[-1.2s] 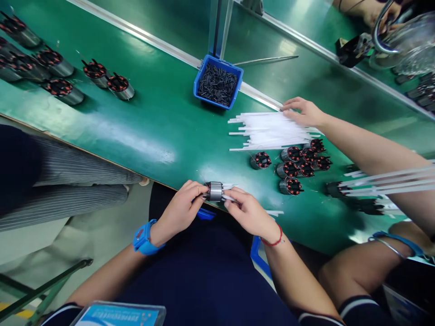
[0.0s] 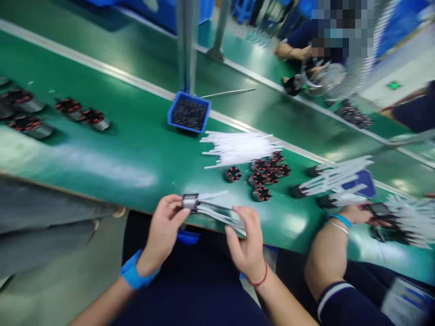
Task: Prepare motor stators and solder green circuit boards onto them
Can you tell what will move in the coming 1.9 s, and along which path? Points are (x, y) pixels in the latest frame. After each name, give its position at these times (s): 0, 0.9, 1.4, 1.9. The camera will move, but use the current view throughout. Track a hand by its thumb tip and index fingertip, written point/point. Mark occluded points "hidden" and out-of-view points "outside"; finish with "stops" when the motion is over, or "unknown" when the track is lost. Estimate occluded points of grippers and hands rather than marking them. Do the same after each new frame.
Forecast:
motor stator with white tubes: (190, 202) (314, 190) stops
right hand: (225, 231)/(225, 208) (299, 219)/(317, 214) (271, 233)/(266, 226) (272, 230)/(266, 227)

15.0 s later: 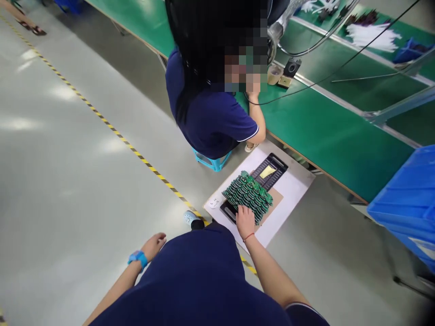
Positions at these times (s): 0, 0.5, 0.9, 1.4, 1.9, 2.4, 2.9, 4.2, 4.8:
stack of green circuit board panels: (241, 202) (242, 204) (226, 211) (164, 218) (157, 219) (166, 199) (118, 216) (111, 210) (106, 228)
stack of green circuit board panels: hidden hidden hidden hidden hidden (232, 211) (245, 200) (116, 215) (81, 238)
right hand: (238, 215)/(237, 209) (235, 209)/(238, 205) (228, 213)/(232, 205) (167, 218)/(173, 202) (167, 216)/(172, 205) (195, 201)/(200, 194) (239, 208)/(243, 206) (143, 204)/(152, 202) (124, 218)/(134, 213)

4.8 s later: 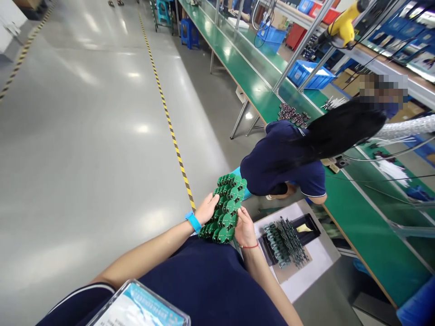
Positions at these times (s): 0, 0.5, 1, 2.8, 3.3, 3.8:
stack of green circuit board panels: (219, 208) (224, 207) (238, 209) (213, 202) (212, 206) (211, 209)
stack of green circuit board panels: (228, 209) (229, 208) (245, 211) (233, 205) (232, 208) (230, 212)
left hand: (221, 194)/(223, 198) (222, 194)/(224, 197) (243, 199)/(240, 196) (211, 201)/(210, 197) unknown
right hand: (239, 209)/(239, 208) (238, 209)/(239, 208) (251, 210)/(250, 209) (288, 244)/(291, 245) (277, 245)/(279, 246) (269, 247)/(272, 246)

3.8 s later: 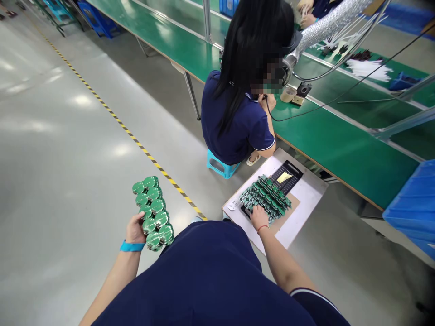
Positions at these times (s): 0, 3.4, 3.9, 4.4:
stack of green circuit board panels: (154, 213) (29, 126) (6, 80) (10, 24)
stack of green circuit board panels: (154, 213) (29, 126) (6, 80) (10, 24)
thin stack of green circuit board panels: (258, 206) (44, 88) (43, 49) (31, 8)
left hand: (147, 213)/(151, 208) (17, 123)/(27, 125) outside/(8, 79) (0, 17)/(11, 23)
right hand: (251, 212)/(254, 209) (45, 86)/(46, 100) (41, 49)/(46, 56) (26, 7)/(33, 16)

